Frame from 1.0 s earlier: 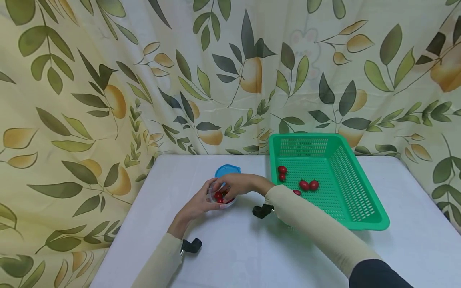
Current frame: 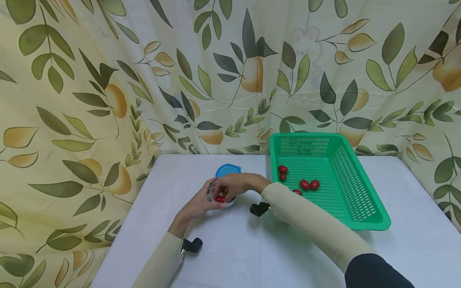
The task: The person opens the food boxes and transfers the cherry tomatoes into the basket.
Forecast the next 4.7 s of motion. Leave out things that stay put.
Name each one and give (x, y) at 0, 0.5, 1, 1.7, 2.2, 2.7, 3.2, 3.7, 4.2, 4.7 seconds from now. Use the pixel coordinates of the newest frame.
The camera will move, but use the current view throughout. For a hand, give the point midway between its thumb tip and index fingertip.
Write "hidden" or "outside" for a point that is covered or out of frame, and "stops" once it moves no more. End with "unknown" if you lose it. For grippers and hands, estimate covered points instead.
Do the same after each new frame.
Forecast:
red cherry tomato: hidden hidden (222, 198) (225, 194) (226, 193) (228, 191) (231, 189) (237, 188) (244, 186) (256, 183)
right hand: (227, 200) (231, 201) (230, 201) (232, 195) (233, 195) (236, 192) (238, 192) (243, 190) (250, 189) (263, 186)

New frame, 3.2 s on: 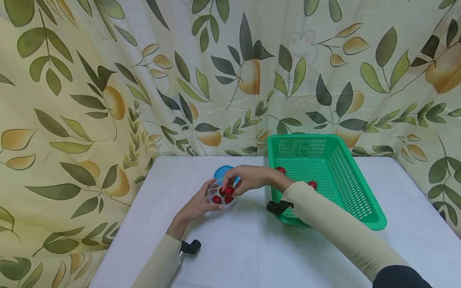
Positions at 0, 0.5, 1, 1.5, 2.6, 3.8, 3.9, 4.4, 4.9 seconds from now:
red cherry tomato: (229, 190) (235, 189) (242, 187) (254, 184) (275, 182) (297, 173) (283, 184) stops
right hand: (236, 193) (241, 191) (248, 190) (260, 187) (282, 184) (304, 174) (304, 172) (291, 175) (273, 178)

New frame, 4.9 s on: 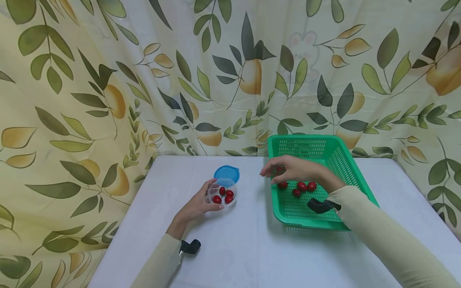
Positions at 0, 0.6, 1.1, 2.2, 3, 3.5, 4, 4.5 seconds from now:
red cherry tomato: (217, 199) (217, 199) (217, 199) (217, 199) (218, 199) (219, 198) (224, 193) (227, 189)
right hand: (273, 179) (251, 183) (240, 186) (227, 196) (225, 202) (226, 202) (230, 197) (233, 193)

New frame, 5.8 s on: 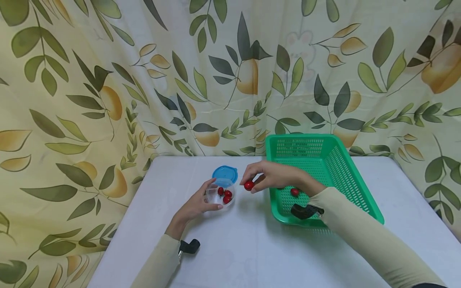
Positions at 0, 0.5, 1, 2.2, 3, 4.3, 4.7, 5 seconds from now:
red cherry tomato: (249, 186) (260, 183) (271, 182) (294, 180) (297, 176) (291, 203) stops
right hand: (253, 188) (266, 185) (277, 184) (300, 182) (303, 176) (259, 177) (245, 179) (238, 182)

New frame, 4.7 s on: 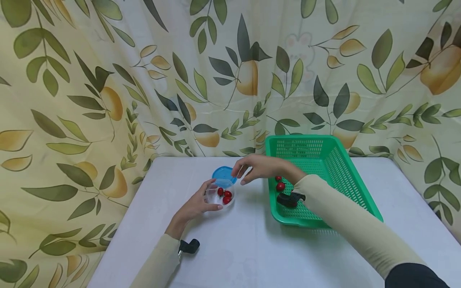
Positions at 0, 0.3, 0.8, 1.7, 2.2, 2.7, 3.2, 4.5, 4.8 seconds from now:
right hand: (244, 180) (238, 183) (230, 189) (225, 204) (226, 205) (226, 205) (225, 204) (230, 200) (231, 200)

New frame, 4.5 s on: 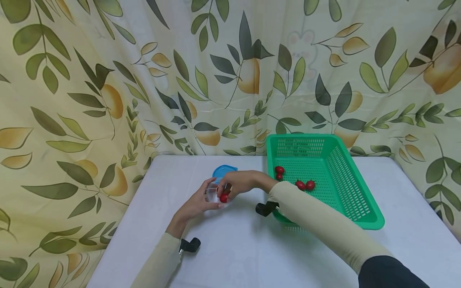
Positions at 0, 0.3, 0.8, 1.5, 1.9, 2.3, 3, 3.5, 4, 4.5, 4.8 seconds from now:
red cherry tomato: (224, 198) (226, 197) (232, 196) (243, 190) (248, 186) (255, 184) (268, 181) (280, 180) (289, 178) (293, 177) (295, 175)
right hand: (230, 199) (232, 199) (237, 198) (248, 192) (253, 188) (260, 186) (274, 181) (286, 180) (295, 179) (300, 178) (302, 175)

